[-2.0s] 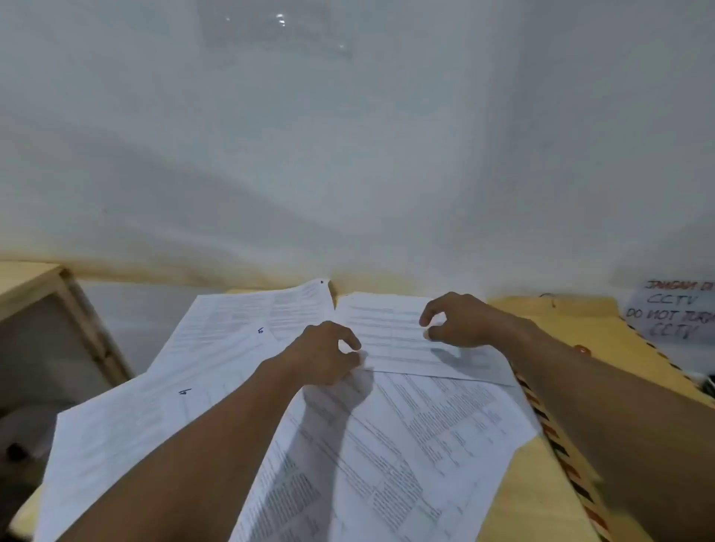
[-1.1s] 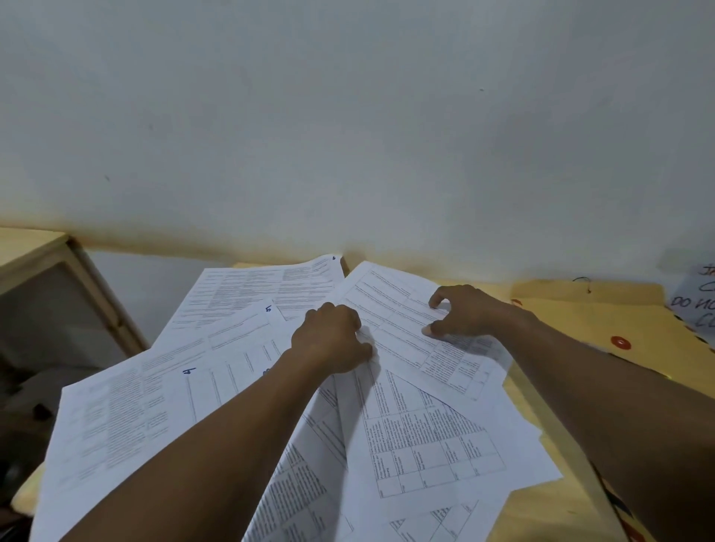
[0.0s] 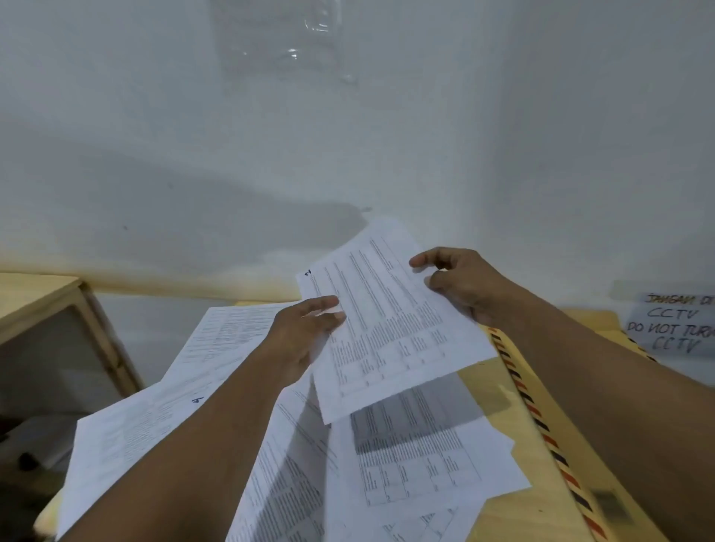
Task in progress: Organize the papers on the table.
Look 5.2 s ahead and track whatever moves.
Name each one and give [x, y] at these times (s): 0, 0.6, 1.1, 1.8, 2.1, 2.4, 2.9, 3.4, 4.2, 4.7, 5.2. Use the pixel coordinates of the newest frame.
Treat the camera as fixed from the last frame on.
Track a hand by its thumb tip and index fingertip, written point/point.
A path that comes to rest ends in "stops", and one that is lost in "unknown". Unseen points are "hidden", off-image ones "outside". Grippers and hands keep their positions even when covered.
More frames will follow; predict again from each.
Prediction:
printed paper stack topped by page 1: [389, 321] [352, 375] [353, 381] [357, 374] [367, 367] [376, 366] [376, 355] [371, 360] [361, 357] [335, 368] [313, 370]
printed paper sheet: [419, 430] [438, 426] [436, 425] [447, 398] [454, 408] hidden hidden hidden hidden hidden hidden
printed paper sheet: [425, 524] [425, 524] [425, 524] [425, 524] [425, 524] [425, 524] [425, 524] [425, 524] [425, 524] [395, 485] [392, 485]
left hand: [345, 320]/[342, 304] [319, 357]/[328, 336] [320, 362]/[329, 344] [323, 352]/[332, 336] [332, 347]/[340, 332] [335, 335]/[343, 316] [327, 335]/[336, 310] [323, 340]/[326, 318] [314, 334]/[317, 316] [287, 347]/[294, 330] [266, 354]/[272, 335]
right hand: [432, 285]/[413, 273] [432, 375]/[438, 353] [429, 374]/[439, 350] [439, 342]/[429, 319] [416, 316]/[426, 312] [416, 334]/[417, 322] [417, 316]/[408, 308] [419, 329]/[404, 315] [407, 329]/[396, 317] [422, 391]/[419, 372] [404, 388]/[411, 373]

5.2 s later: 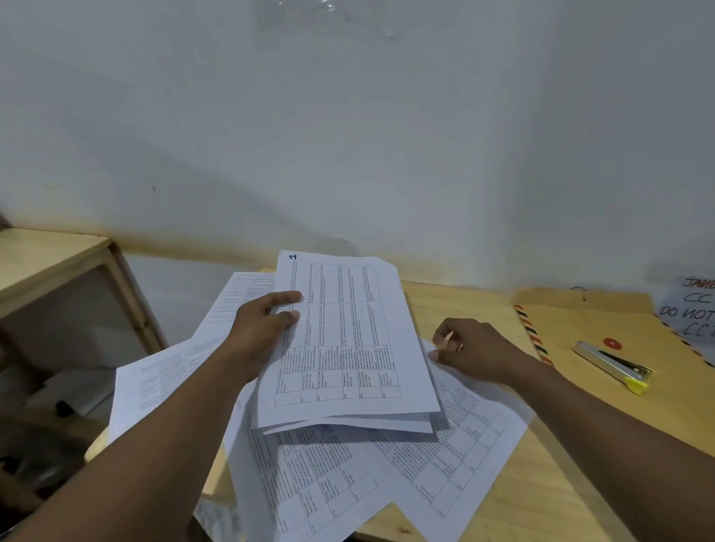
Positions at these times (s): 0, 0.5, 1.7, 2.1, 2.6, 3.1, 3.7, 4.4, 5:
printed paper stack topped by page 1: [341, 335] [350, 334] [385, 342] [384, 334] [372, 307] [349, 324] [279, 318] [259, 351] [264, 369]
printed paper sheet: [441, 436] [451, 429] [474, 345] hidden hidden hidden hidden hidden hidden
printed paper sheet marked 4: [299, 449] [299, 449] [299, 449] [299, 449] [299, 449] [299, 449] [300, 441] [319, 447] [350, 433]
left hand: [295, 318]/[302, 299] [301, 316]/[309, 297] [339, 314]/[347, 297] [337, 312]/[341, 293] [321, 288]/[323, 272] [308, 296]/[314, 282] [237, 312]/[239, 294] [218, 345]/[225, 324] [225, 353]/[233, 333]
right hand: [431, 357]/[437, 343] [428, 369]/[435, 329] [438, 287]/[448, 290] [433, 298]/[416, 284] [421, 262]/[400, 252] [386, 287]/[373, 278] [345, 399]/[355, 350] [357, 385]/[365, 345] [358, 381]/[371, 349]

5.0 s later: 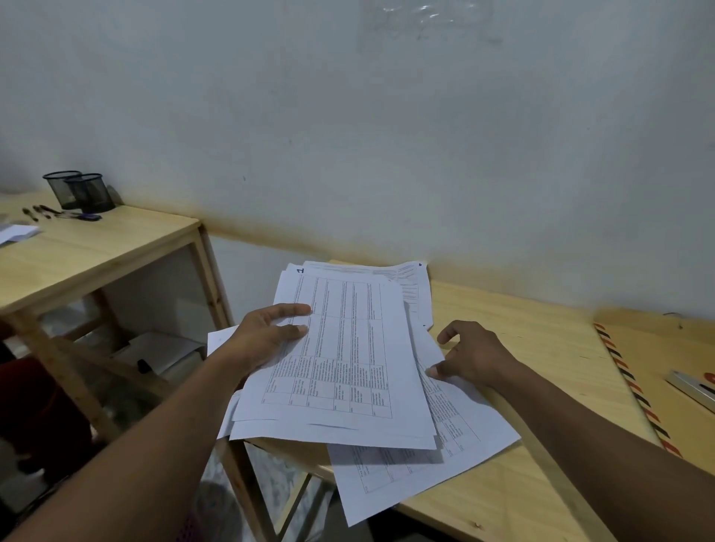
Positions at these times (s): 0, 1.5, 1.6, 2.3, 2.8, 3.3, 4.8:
printed paper stack topped by page 1: [337, 352] [377, 292] [363, 295] [269, 328] [301, 347] [322, 362] [346, 334]
printed paper sheet marked 5: [221, 341] [221, 341] [221, 341] [356, 344] [337, 439] [406, 378] hidden
left hand: [305, 332]/[312, 315] [323, 284]/[329, 267] [312, 288]/[319, 271] [223, 333]/[238, 316] [258, 335]/[273, 317] [283, 333]/[298, 316] [300, 328]/[312, 312]
right hand: [426, 377]/[439, 348] [438, 249]/[419, 232] [425, 256]/[411, 242] [371, 341]/[363, 341] [376, 356]/[403, 326] [416, 317]/[416, 292] [403, 282]/[394, 283]

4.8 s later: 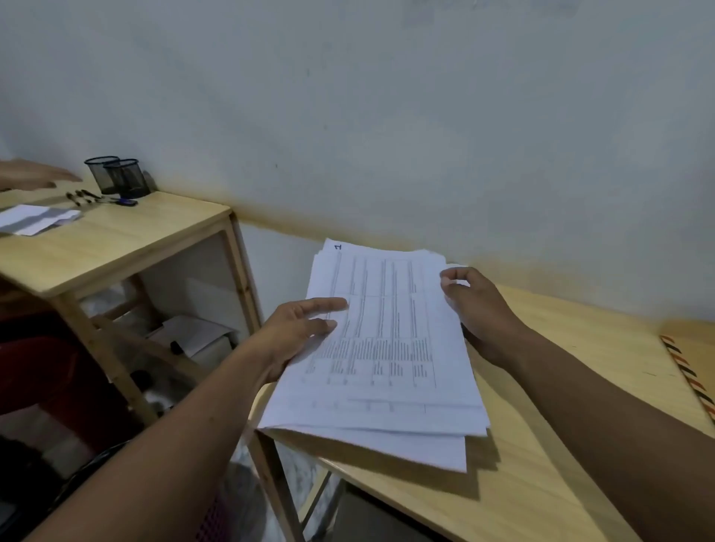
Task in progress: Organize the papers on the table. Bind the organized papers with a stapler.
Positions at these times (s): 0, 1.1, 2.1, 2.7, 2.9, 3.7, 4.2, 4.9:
printed paper stack topped by page 1: [382, 335] [386, 339] [441, 330] [538, 226] [549, 247] [558, 262] [561, 287] [589, 410]
printed paper sheet: [456, 272] [474, 349] hidden hidden hidden hidden hidden hidden
left hand: [334, 326]/[346, 310] [341, 326]/[357, 310] [392, 315]/[404, 300] [473, 222]/[491, 200] [486, 245]/[499, 220] [499, 266]/[508, 243] [503, 281]/[525, 264] [564, 330]/[546, 267]
right hand: [445, 281]/[435, 282] [475, 345]/[487, 325] [494, 298]/[481, 286] [611, 227]/[592, 210] [607, 268]/[593, 253] [616, 307]/[597, 289] [629, 313]/[612, 294] [648, 291]/[632, 284]

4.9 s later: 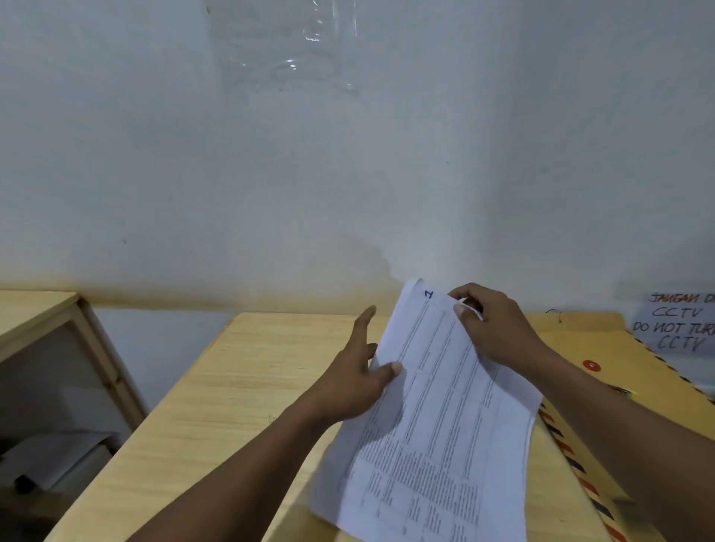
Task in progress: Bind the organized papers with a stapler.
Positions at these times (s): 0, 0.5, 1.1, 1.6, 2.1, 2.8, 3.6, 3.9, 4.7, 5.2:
printed paper stack topped by page 1: [436, 422] [439, 434] [439, 437] [439, 433] [436, 435] [436, 438] [434, 441] [435, 442] [445, 465] [474, 482]
silver and yellow stapler: [620, 391] [620, 391] [620, 391] [620, 391] [620, 391] [620, 391] [620, 391] [620, 391] [620, 391] [586, 382]
left hand: [400, 356]/[379, 303] [404, 333]/[397, 350] [394, 327]/[396, 346] [388, 321]/[390, 344] [394, 317]/[398, 338] [389, 321]/[409, 321] [397, 329]/[401, 314] [399, 330]/[407, 322] [426, 358]/[429, 340] [467, 373]/[473, 358]
right hand: [458, 305]/[448, 301] [440, 318]/[422, 315] [423, 313]/[398, 297] [416, 309]/[402, 307] [412, 303]/[412, 315] [411, 305]/[402, 304] [437, 325]/[423, 329] [435, 326]/[423, 327] [465, 358]/[456, 350] [583, 396]/[586, 381]

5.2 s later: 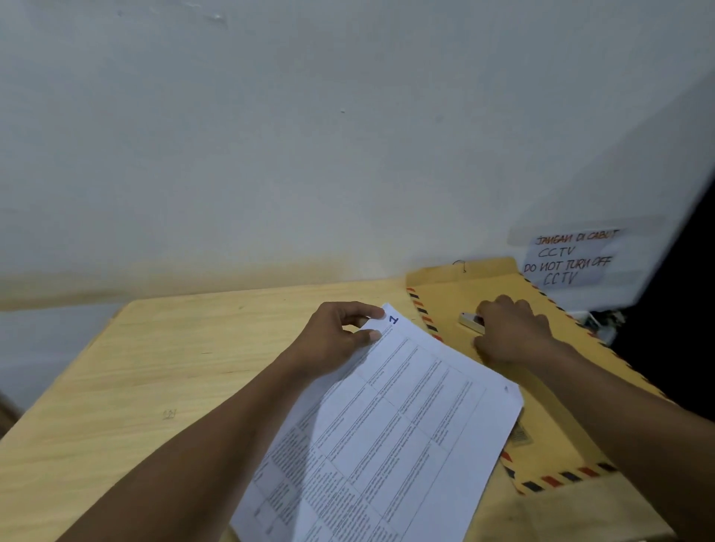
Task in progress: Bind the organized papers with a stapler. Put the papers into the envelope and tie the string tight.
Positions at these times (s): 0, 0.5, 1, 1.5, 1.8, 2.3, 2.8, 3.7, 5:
printed paper stack topped by page 1: [385, 434] [386, 421] [382, 414] [376, 413] [369, 413] [352, 393] [346, 387] [345, 381] [345, 381]
silver and yellow stapler: [480, 324] [441, 285] [407, 279] [391, 285] [383, 282] [382, 243] [334, 329] [338, 350] [338, 350]
brown string-tie envelope with striped edges: [525, 363] [525, 363] [525, 363] [525, 363] [525, 363] [525, 363] [525, 363] [525, 363] [590, 375]
left hand: [376, 332]/[381, 316] [375, 324]/[380, 306] [366, 318]/[371, 299] [359, 316]/[365, 296] [355, 316]/[359, 296] [300, 304]/[297, 288] [257, 327]/[269, 302] [283, 320]/[291, 299] [483, 368]/[492, 355]
right hand: [481, 337]/[484, 323] [437, 279]/[434, 292] [406, 273]/[401, 287] [378, 288]/[381, 289] [371, 289]/[373, 287] [365, 246]/[378, 244] [335, 347]/[334, 329] [362, 336]/[368, 319] [512, 350]/[543, 336]

